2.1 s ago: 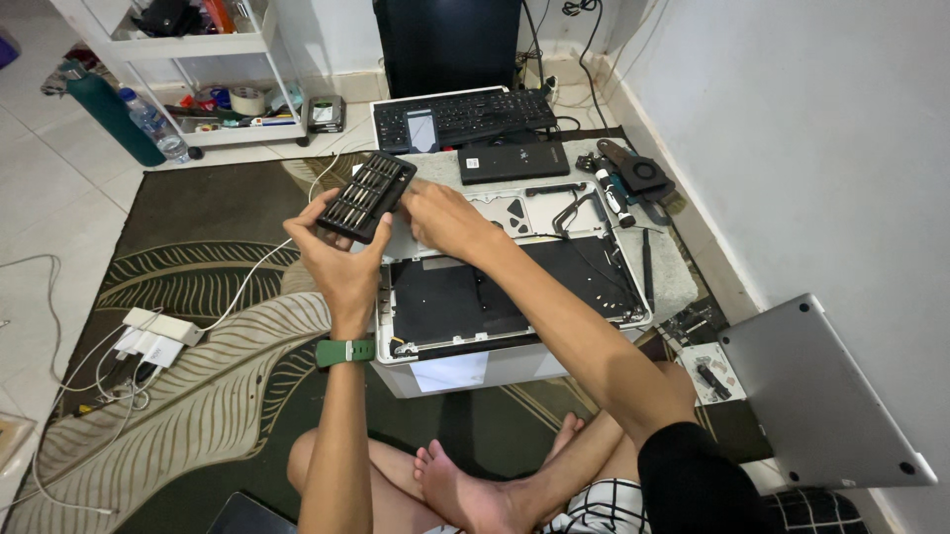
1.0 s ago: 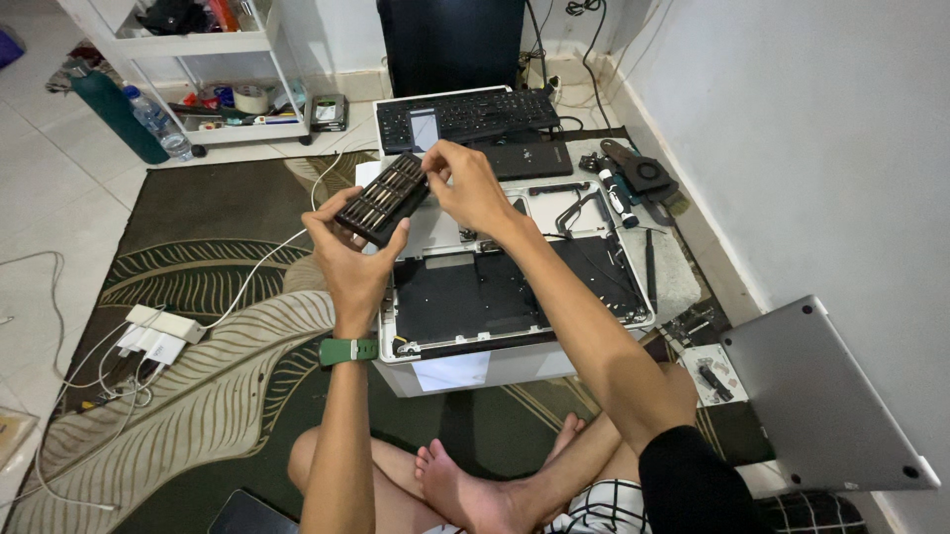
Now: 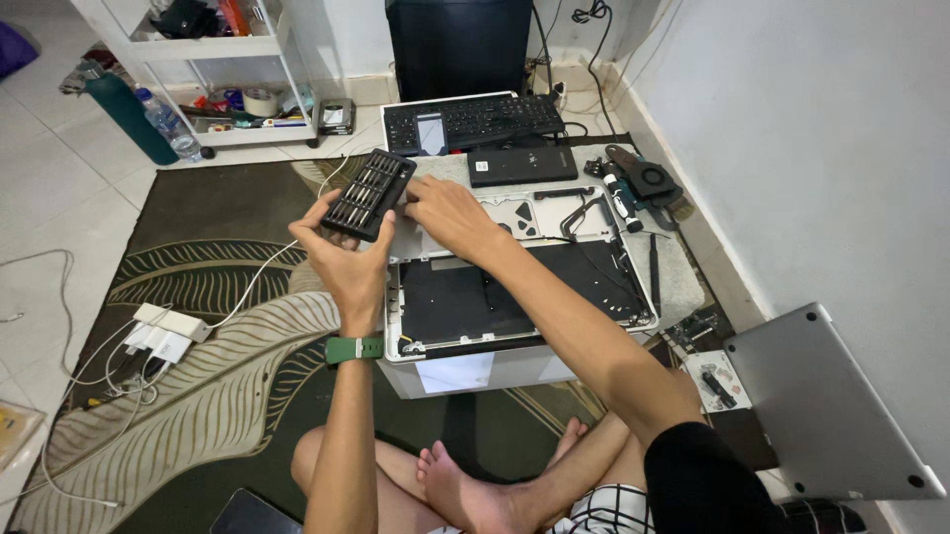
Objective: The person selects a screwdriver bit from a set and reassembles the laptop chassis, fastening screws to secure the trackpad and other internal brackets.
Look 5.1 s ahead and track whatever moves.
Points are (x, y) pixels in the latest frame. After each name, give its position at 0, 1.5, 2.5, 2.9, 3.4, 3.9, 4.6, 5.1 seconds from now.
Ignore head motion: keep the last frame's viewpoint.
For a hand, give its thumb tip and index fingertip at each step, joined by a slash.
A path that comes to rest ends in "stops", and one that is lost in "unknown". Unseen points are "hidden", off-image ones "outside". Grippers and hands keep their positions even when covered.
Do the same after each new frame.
black screwdriver bit case: (368, 194) (370, 196) (371, 198) (372, 198) (372, 196) (373, 198) (393, 202) (395, 202)
left hand: (396, 212)/(328, 212) (395, 214)/(328, 212) (397, 215)/(330, 213) (397, 215)/(329, 212) (397, 214)/(331, 211) (397, 215)/(331, 213) (416, 224)/(349, 211) (418, 226)/(351, 212)
right hand: (413, 213)/(411, 220) (417, 224)/(421, 220) (425, 224)/(425, 223) (425, 224)/(425, 222) (424, 223)/(422, 221) (425, 223)/(423, 219) (438, 179)/(436, 170) (435, 174)/(438, 166)

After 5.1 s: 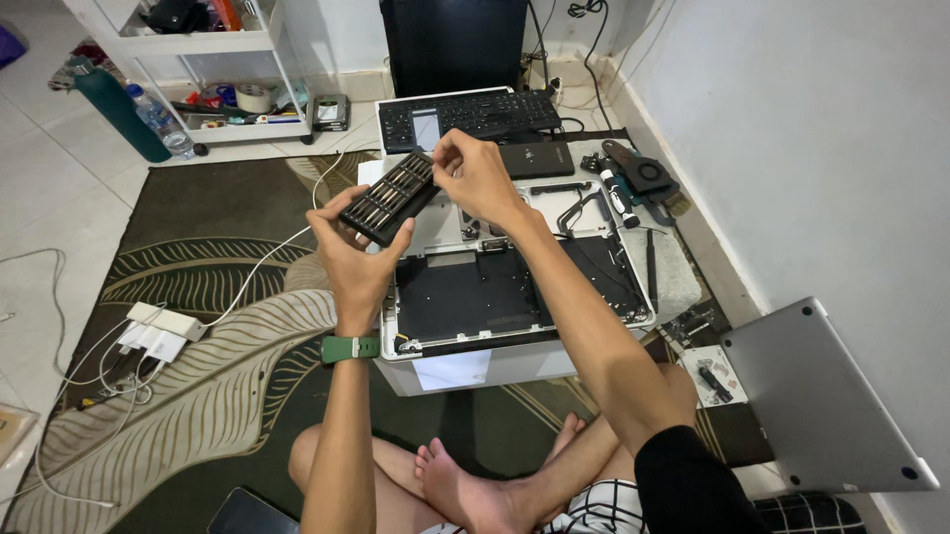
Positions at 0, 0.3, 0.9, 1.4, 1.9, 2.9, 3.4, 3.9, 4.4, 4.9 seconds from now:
black screwdriver bit case: (390, 197) (392, 198) (392, 198) (386, 198) (380, 196) (386, 198) (387, 197) (366, 193) (373, 195) (377, 194)
left hand: (414, 221)/(346, 208) (413, 222)/(346, 207) (414, 222)/(348, 207) (412, 220)/(343, 207) (406, 215)/(337, 207) (412, 220)/(344, 209) (411, 218)/(342, 208) (393, 211)/(323, 212) (397, 210)/(330, 209) (405, 212)/(337, 207)
right hand: (430, 169)/(434, 161) (434, 167)/(432, 159) (433, 170)/(430, 156) (436, 169)/(431, 155) (432, 178)/(429, 162) (434, 177)/(430, 165) (436, 167)/(434, 154) (440, 209)/(436, 206) (446, 206)/(443, 206) (427, 174)/(421, 162)

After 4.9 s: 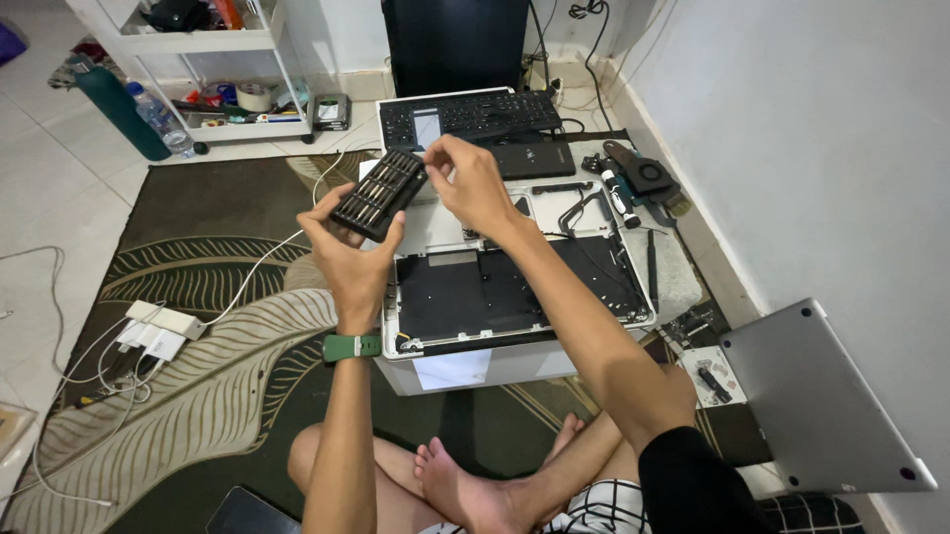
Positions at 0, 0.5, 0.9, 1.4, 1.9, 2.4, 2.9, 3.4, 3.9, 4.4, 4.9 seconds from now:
black screwdriver bit case: (378, 194) (382, 194) (384, 187) (399, 169) (402, 177) (411, 180) stops
left hand: (407, 212)/(339, 207) (406, 213)/(338, 206) (376, 203)/(335, 189) (390, 182)/(360, 155) (389, 192)/(374, 152) (392, 202)/(382, 159) (394, 188)/(374, 147) (437, 247)/(404, 210) (422, 239)/(407, 218) (430, 243)/(409, 218) (472, 231)/(475, 220)
right hand: (429, 174)/(423, 163) (432, 163)/(424, 156) (570, 165)/(566, 163) (688, 276)/(688, 279) (514, 229)/(501, 222) (498, 223)/(506, 225) (504, 212)/(507, 214) (461, 176)/(452, 173) (458, 178)/(452, 182) (501, 216)/(496, 217) (484, 219)/(489, 221)

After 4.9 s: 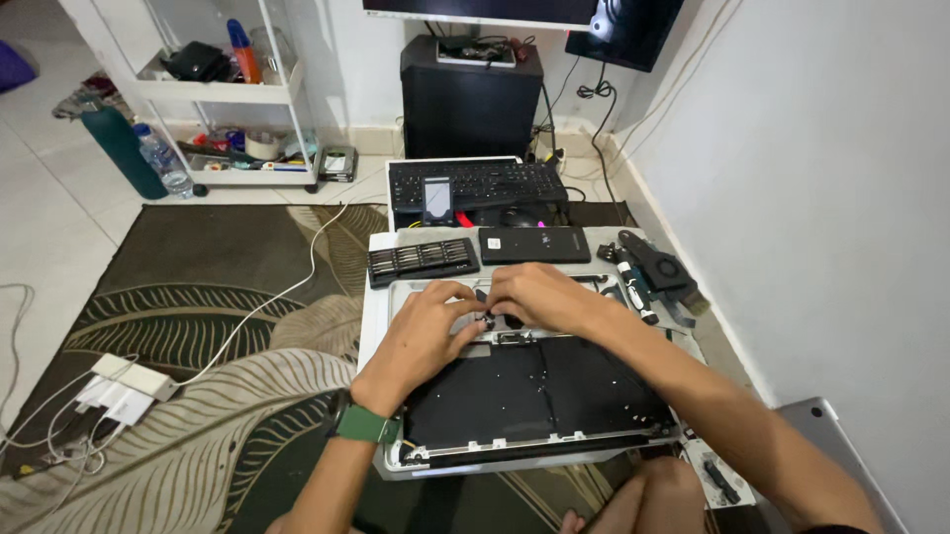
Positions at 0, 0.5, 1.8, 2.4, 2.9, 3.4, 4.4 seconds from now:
right hand: (494, 309)/(499, 311) (498, 304)/(505, 302) (515, 284)/(524, 279) (516, 282)/(523, 278) (513, 280)/(518, 275) (511, 273)/(516, 267) (492, 252)/(497, 245)

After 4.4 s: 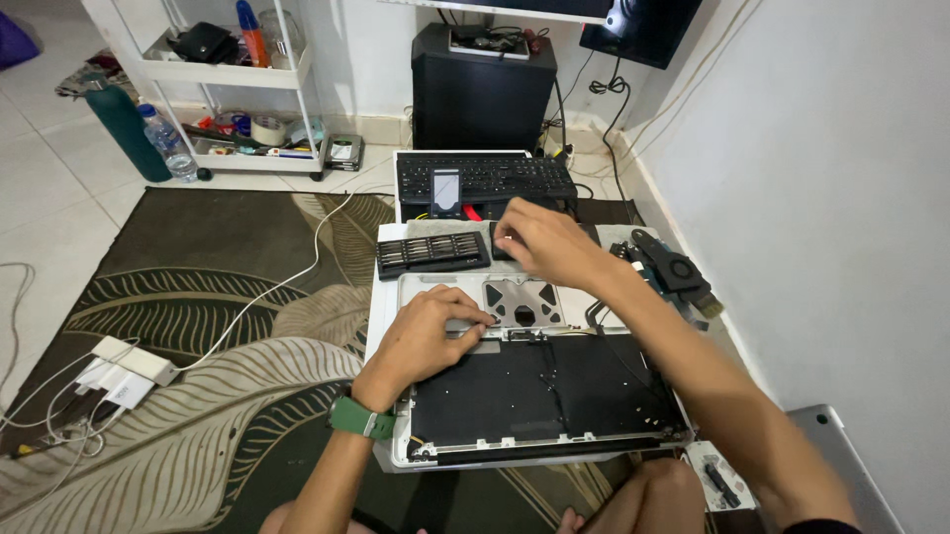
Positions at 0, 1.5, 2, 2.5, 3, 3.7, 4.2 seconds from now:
right hand: (502, 248)/(507, 241) (537, 291)/(533, 291) (501, 320)/(497, 315) (494, 316)/(499, 318) (497, 318)/(503, 314) (496, 281)/(500, 280) (479, 257)/(484, 256)

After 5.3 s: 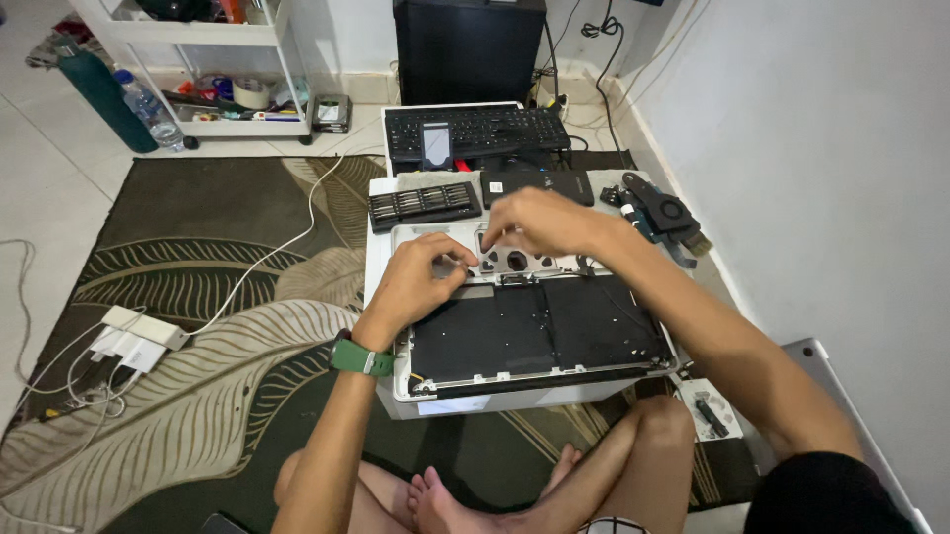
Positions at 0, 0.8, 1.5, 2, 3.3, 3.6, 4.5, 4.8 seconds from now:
right hand: (494, 246)/(483, 249) (466, 210)/(473, 207) (468, 208)/(476, 207) (472, 207)/(480, 207) (474, 209)/(480, 208) (473, 207)/(480, 208) (473, 206)/(480, 206) (473, 202)/(475, 203)

